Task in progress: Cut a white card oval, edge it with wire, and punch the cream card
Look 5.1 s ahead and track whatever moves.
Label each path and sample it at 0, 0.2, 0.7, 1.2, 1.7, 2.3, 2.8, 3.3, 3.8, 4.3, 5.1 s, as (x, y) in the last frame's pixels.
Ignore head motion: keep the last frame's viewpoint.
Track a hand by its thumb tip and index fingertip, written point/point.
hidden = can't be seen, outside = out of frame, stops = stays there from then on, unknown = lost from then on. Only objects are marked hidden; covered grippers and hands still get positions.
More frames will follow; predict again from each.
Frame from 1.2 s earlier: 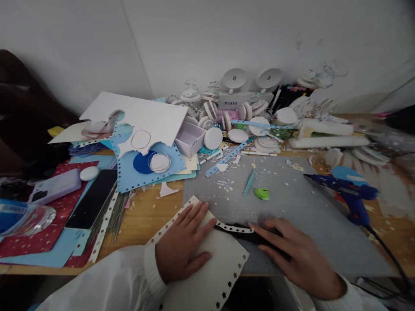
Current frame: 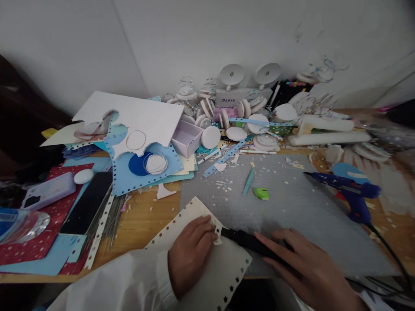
cream card with star-punched edges: (206, 266) (205, 266) (206, 266) (202, 259) (198, 257) (193, 261) (193, 261) (193, 261) (197, 261) (200, 260) (212, 242)
narrow cream punched paper strip: (217, 231) (217, 231) (217, 229) (212, 221) (207, 206) (82, 227) hidden hidden hidden hidden hidden
black utility knife: (253, 243) (251, 241) (248, 233) (232, 219) (235, 199) (297, 200) (302, 200) (305, 208) (290, 208) (272, 188) (277, 189)
small green craft punch: (261, 194) (261, 194) (261, 194) (261, 194) (261, 194) (261, 194) (261, 194) (261, 194) (261, 194) (260, 194) (229, 182)
left hand: (214, 238)/(218, 237) (215, 237)/(218, 238) (218, 243)/(218, 245) (224, 251)/(223, 250) (224, 250)/(223, 249) (80, 231)/(102, 227) unknown
right hand: (269, 259)/(255, 234) (266, 254)/(253, 231) (260, 243)/(247, 223) (239, 227)/(230, 209) (244, 211)/(238, 193) (294, 214)/(295, 217) (298, 214)/(300, 224) (302, 220)/(302, 199) (288, 215)/(291, 199) (264, 204)/(256, 189) (231, 184)/(224, 178)

